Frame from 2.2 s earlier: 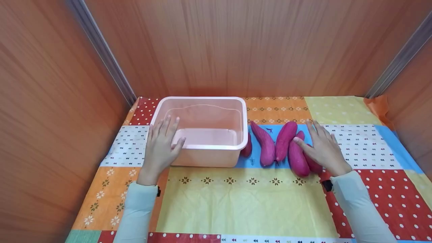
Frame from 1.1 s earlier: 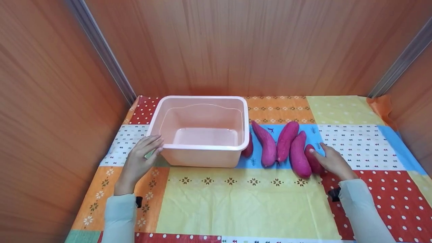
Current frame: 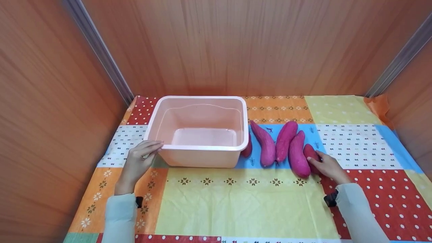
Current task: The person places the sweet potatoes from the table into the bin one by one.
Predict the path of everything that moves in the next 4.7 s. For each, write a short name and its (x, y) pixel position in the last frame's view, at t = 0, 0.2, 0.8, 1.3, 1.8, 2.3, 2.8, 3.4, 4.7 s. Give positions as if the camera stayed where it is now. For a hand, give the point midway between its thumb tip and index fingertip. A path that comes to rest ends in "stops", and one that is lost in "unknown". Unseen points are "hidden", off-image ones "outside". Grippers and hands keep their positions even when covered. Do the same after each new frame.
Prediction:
short dark red sweet potato: (312, 158) (312, 158) (312, 158) (312, 158) (314, 149) (311, 141) (304, 134) (292, 125) (263, 106)
right hand: (309, 154) (309, 154) (309, 154) (309, 153) (312, 144) (310, 136) (301, 129) (289, 120) (259, 105)

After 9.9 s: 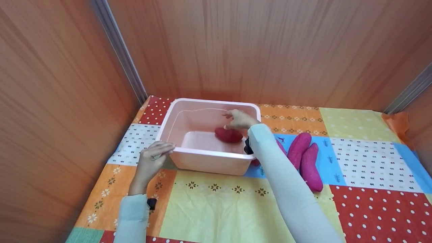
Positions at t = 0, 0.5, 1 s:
right hand: (220, 122) (220, 117) (221, 112)

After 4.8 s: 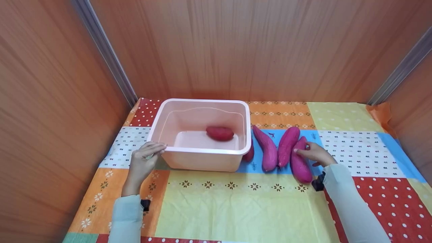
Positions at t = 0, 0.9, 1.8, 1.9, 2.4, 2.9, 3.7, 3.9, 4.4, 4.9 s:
long magenta sweet potato: (300, 161) (300, 161) (300, 161) (300, 161) (299, 160) (300, 161) (300, 160) (300, 160) (304, 159) (308, 160)
right hand: (296, 147) (296, 151) (296, 152) (296, 152) (293, 154) (294, 154) (296, 154) (295, 154) (300, 153) (304, 154)

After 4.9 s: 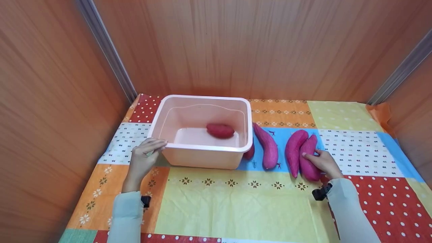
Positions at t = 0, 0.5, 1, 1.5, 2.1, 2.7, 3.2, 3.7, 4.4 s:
long magenta sweet potato: (308, 159) (310, 157) (311, 150) (307, 145) (302, 136) (294, 128) (286, 123) (278, 118) (268, 110)
right hand: (304, 152) (307, 150) (309, 144) (307, 138) (302, 130) (292, 123) (284, 119) (277, 115) (267, 108)

